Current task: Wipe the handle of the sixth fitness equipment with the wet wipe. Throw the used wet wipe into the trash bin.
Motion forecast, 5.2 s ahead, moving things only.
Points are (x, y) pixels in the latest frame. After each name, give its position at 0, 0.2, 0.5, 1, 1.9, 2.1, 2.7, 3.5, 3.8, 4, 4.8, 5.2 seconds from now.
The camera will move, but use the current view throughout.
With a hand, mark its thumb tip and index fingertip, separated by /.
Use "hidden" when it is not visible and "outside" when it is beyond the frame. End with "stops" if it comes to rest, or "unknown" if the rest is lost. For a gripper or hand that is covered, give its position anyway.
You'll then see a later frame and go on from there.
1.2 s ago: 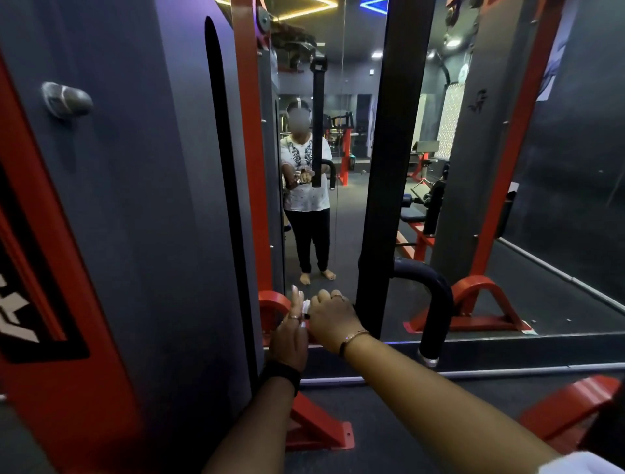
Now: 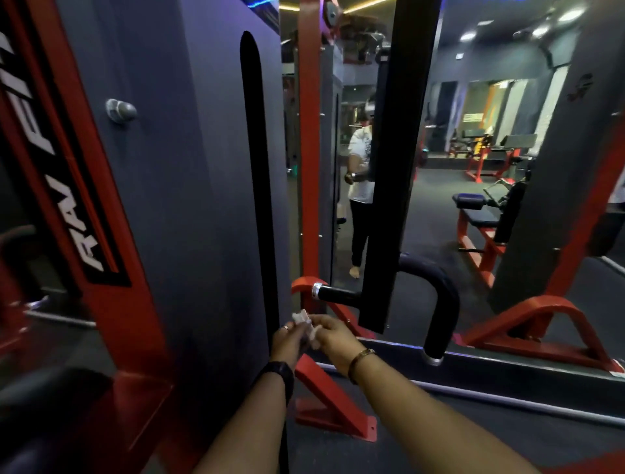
crumpled white wet wipe: (306, 325) (306, 347) (291, 423) outside hidden hidden hidden hidden hidden hidden hidden hidden
left hand: (307, 322)/(312, 324) (299, 340)/(305, 339) (282, 417)/(279, 398) outside unknown
right hand: (308, 336)/(297, 326) (309, 355)/(306, 347) (300, 432)/(304, 412) outside unknown

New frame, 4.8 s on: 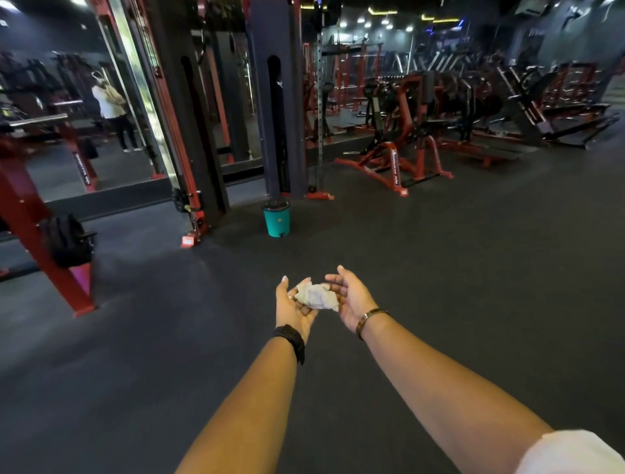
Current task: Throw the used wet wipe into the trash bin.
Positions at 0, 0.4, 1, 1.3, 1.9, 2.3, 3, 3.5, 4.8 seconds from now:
crumpled white wet wipe: (316, 296) (311, 214) (291, 170) (286, 156) (279, 144) (268, 139) (263, 137) stops
left hand: (288, 273)/(312, 278) (292, 198)/(307, 203) (278, 160)/(288, 164) (276, 148)/(285, 153) (269, 137)/(277, 140) (259, 134)/(267, 137) (254, 132)/(260, 136) stops
right hand: (335, 265)/(323, 277) (322, 193)/(315, 202) (298, 157)/(293, 164) (293, 147)/(289, 152) (282, 137)/(280, 141) (272, 133)/(270, 137) (265, 130)/(263, 134) stops

